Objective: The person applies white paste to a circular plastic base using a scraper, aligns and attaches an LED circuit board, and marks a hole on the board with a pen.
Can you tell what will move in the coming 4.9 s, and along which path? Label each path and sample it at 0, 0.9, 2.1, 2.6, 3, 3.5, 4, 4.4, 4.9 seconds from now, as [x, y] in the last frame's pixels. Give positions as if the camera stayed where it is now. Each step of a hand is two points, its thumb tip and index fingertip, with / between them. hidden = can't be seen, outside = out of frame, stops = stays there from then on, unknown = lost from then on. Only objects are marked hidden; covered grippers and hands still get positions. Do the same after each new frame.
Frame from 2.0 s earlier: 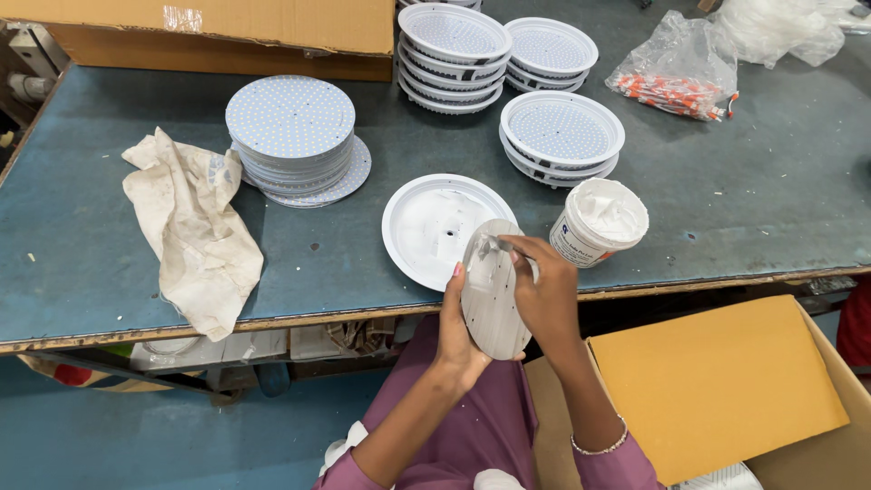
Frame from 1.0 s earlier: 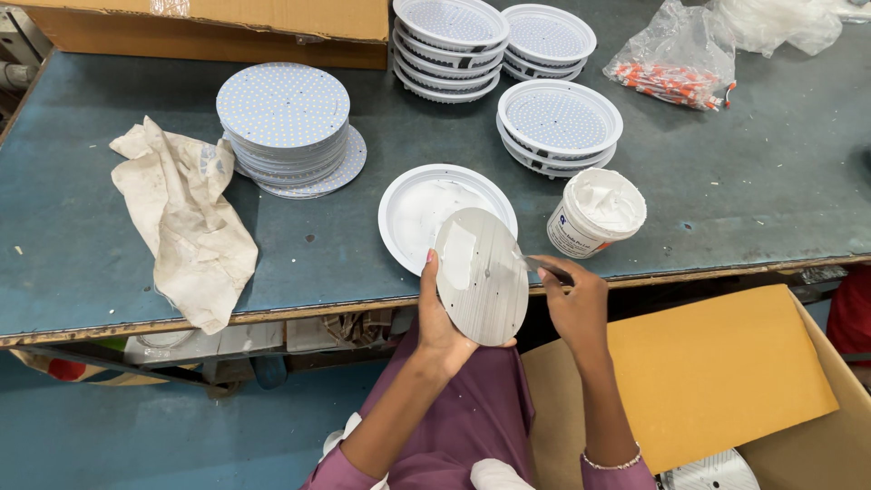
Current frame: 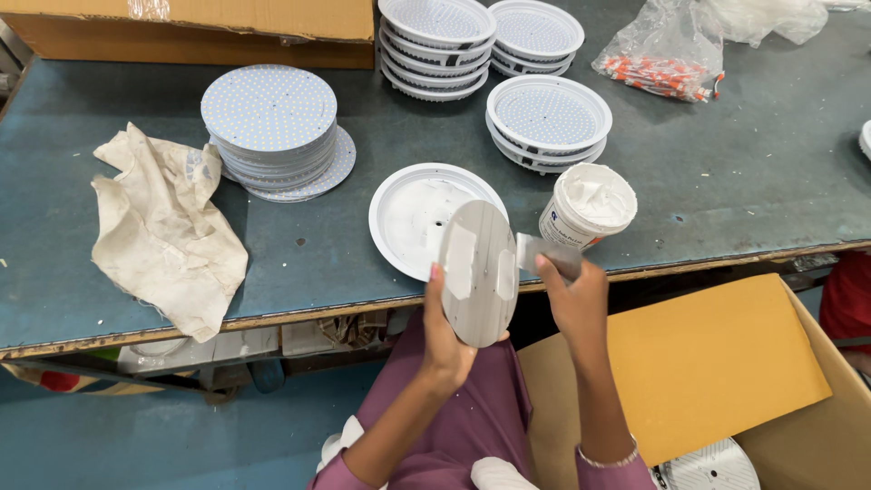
round LED circuit board: [479, 274] [508, 266] [465, 237] [443, 243] [448, 243] [456, 247] [446, 252] [441, 248] [458, 252]
metal scraper: [548, 257] [552, 250] [485, 291] [476, 315] [488, 285] [494, 314] [485, 281] [488, 294] [481, 298]
left hand: [430, 275]/[475, 263] [501, 314]/[503, 266] [454, 296]/[458, 233] [420, 290]/[443, 259] [423, 296]/[452, 253] [441, 311]/[461, 256] [419, 304]/[446, 269] [406, 293]/[446, 259] [422, 289]/[459, 269]
right hand: [540, 259]/[543, 257] [537, 244]/[541, 245] [478, 293]/[478, 290] [480, 326]/[473, 311] [479, 288]/[483, 282] [484, 318]/[485, 302] [482, 284]/[478, 265] [483, 297]/[472, 273] [478, 299]/[468, 278]

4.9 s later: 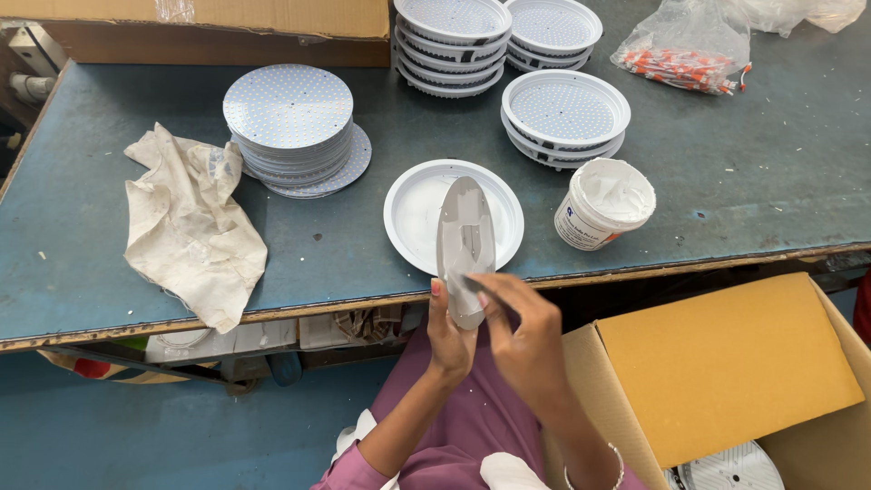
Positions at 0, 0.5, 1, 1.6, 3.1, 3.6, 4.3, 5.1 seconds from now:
round LED circuit board: [465, 252] [469, 261] [469, 260] [463, 265] [469, 269] [450, 190] [446, 221] [503, 116]
metal scraper: [487, 295] [474, 314] [526, 270] [534, 276] [446, 276] [543, 231] stops
white round lamp base: [453, 219] [453, 219] [453, 219] [453, 219] [453, 219] [453, 219] [453, 219] [504, 117]
left hand: [431, 288]/[467, 269] [419, 275]/[464, 251] [410, 265]/[458, 241] [402, 268]/[448, 242] [412, 273]/[455, 259] [449, 234]/[444, 194] [447, 288]/[430, 221] [465, 157]/[455, 140]
right hand: [484, 297]/[473, 276] [489, 321]/[464, 295] [531, 273]/[518, 250] [530, 282]/[527, 265] [455, 318]/[453, 272] [545, 239]/[547, 223] [544, 242]/[541, 232] [546, 240]/[541, 234]

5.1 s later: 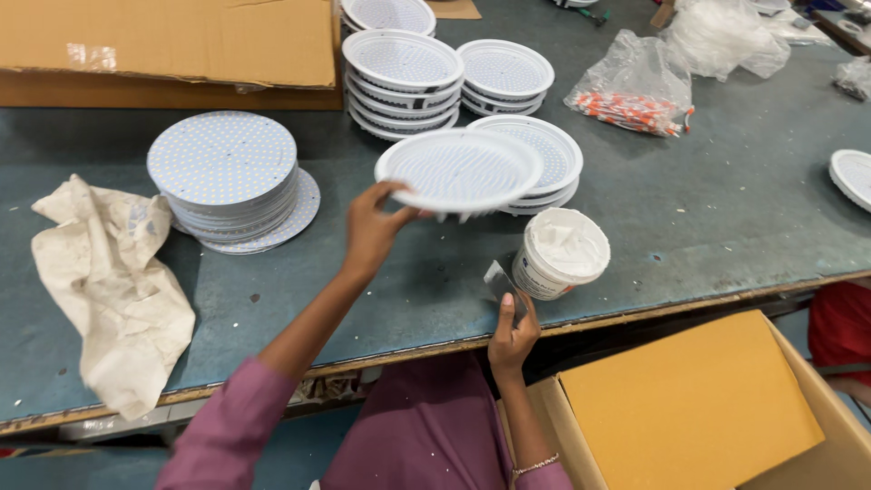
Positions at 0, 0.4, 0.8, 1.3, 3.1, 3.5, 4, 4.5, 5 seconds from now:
round LED circuit board: [459, 169] [520, 140] [508, 148] stops
metal scraper: [502, 287] [500, 288] [510, 295] [484, 329] hidden [199, 371] [294, 375] [446, 309] [448, 301]
white round lamp base: [459, 173] [520, 144] [507, 150] stops
white round lamp base: hidden hidden hidden hidden outside [578, 438] [384, 287] [395, 285] [388, 288]
left hand: [420, 210]/[410, 192] [507, 173]/[494, 165] [487, 209]/[468, 176] [482, 345]/[483, 346] unknown
right hand: [509, 296]/[504, 287] [507, 296]/[501, 288] [515, 301]/[509, 294] [521, 358]/[505, 332] outside outside [415, 353]/[403, 331] [451, 316]/[446, 309] [452, 301]/[448, 298]

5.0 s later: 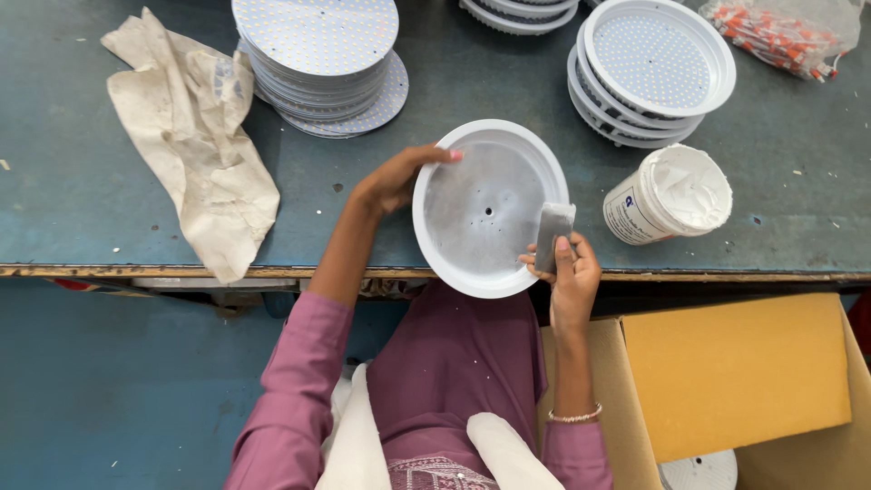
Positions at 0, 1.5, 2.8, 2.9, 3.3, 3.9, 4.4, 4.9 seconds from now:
metal scraper: [553, 237] [694, 194] [645, 164] [594, 182] [516, 214] [516, 259] [580, 228] [583, 207]
white round lamp base: [490, 208] [488, 229] [486, 223] [489, 224] [487, 221] [487, 230] [522, 258] [539, 265]
left hand: [452, 154]/[462, 161] [440, 184]/[457, 164] [431, 173]/[451, 160] [431, 173]/[451, 161] [427, 173]/[447, 162] [427, 176]/[452, 164] [499, 232]/[508, 184] [537, 240]/[541, 188]
right hand: [560, 238]/[550, 233] [693, 208]/[690, 190] [668, 169]/[664, 153] [607, 186]/[604, 169] [520, 255]/[506, 219] [527, 289]/[509, 261] [584, 222]/[574, 233] [577, 204]/[569, 202]

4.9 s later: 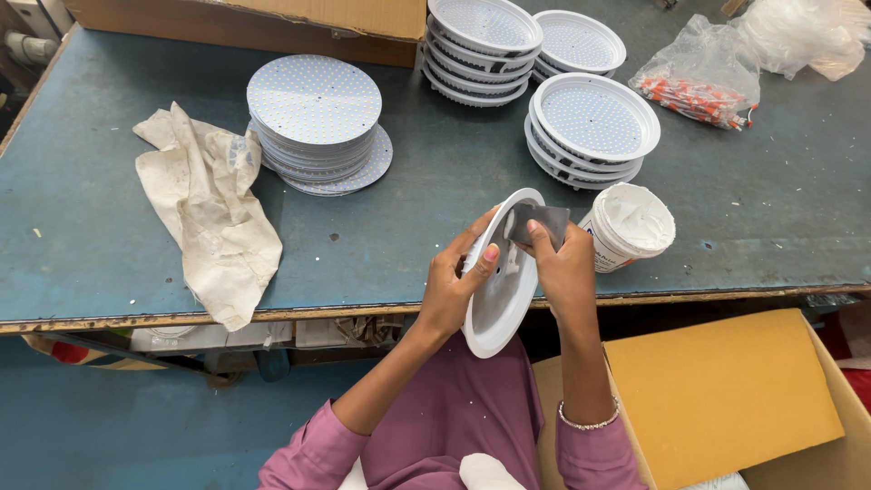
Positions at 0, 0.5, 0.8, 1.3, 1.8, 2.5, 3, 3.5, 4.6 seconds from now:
metal scraper: [536, 225] [490, 268] [520, 285] [517, 220] [485, 301] [540, 285] [523, 313] [532, 272] [517, 270]
white round lamp base: [502, 272] [501, 261] [496, 253] [504, 260] [500, 259] [502, 258] [511, 262] [507, 274] [497, 275]
left hand: [496, 249]/[497, 210] [484, 216]/[490, 190] [476, 203]/[486, 181] [490, 211]/[496, 189] [479, 203]/[489, 188] [480, 205]/[489, 188] [499, 224]/[501, 197] [486, 242]/[485, 213] [468, 244]/[468, 216]
right hand: [530, 222]/[525, 222] [503, 284]/[479, 252] [516, 290]/[500, 267] [511, 226]/[515, 220] [496, 307]/[472, 277] [539, 291]/[534, 274] [520, 323]/[519, 297] [525, 281]/[530, 276] [522, 289]/[525, 266]

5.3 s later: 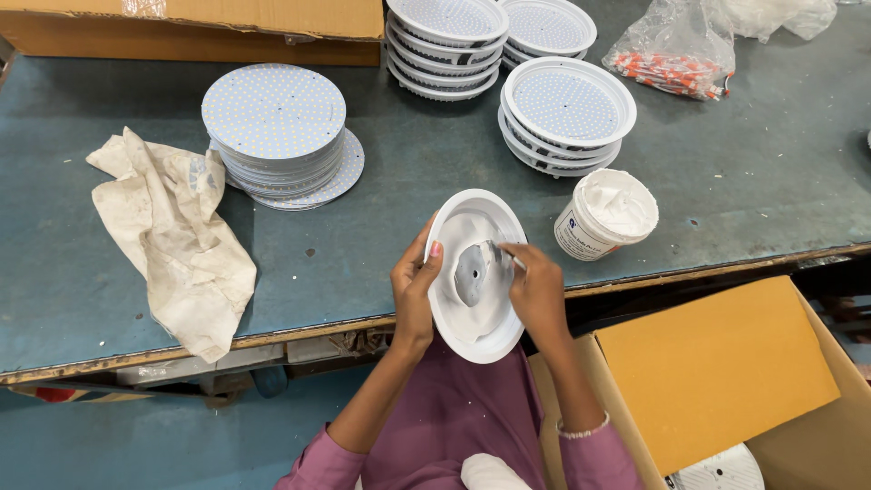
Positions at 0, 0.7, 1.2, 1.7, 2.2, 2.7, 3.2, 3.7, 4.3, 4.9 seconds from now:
metal scraper: [508, 255] [504, 251] [520, 294] [484, 309] [516, 255] [541, 308] [508, 337] [487, 307] [508, 251] [534, 240]
white round lamp base: [478, 275] [478, 276] [488, 284] [494, 282] [496, 283] [498, 283] [498, 280] [491, 282] [495, 289] [498, 289]
left hand: [440, 244]/[440, 215] [437, 244]/[440, 216] [442, 246]/[449, 222] [450, 240]/[459, 219] [457, 241]/[463, 217] [459, 244]/[463, 219] [463, 251]/[466, 223] [446, 247]/[453, 223] [456, 250]/[462, 225] [464, 254]/[469, 225]
right hand: [518, 266]/[503, 244] [511, 260]/[489, 238] [521, 303]/[499, 282] [505, 328]/[481, 301] [517, 260]/[502, 244] [534, 314]/[528, 299] [503, 340]/[502, 325] [500, 319]/[475, 296] [513, 264]/[510, 237] [524, 238]/[532, 255]

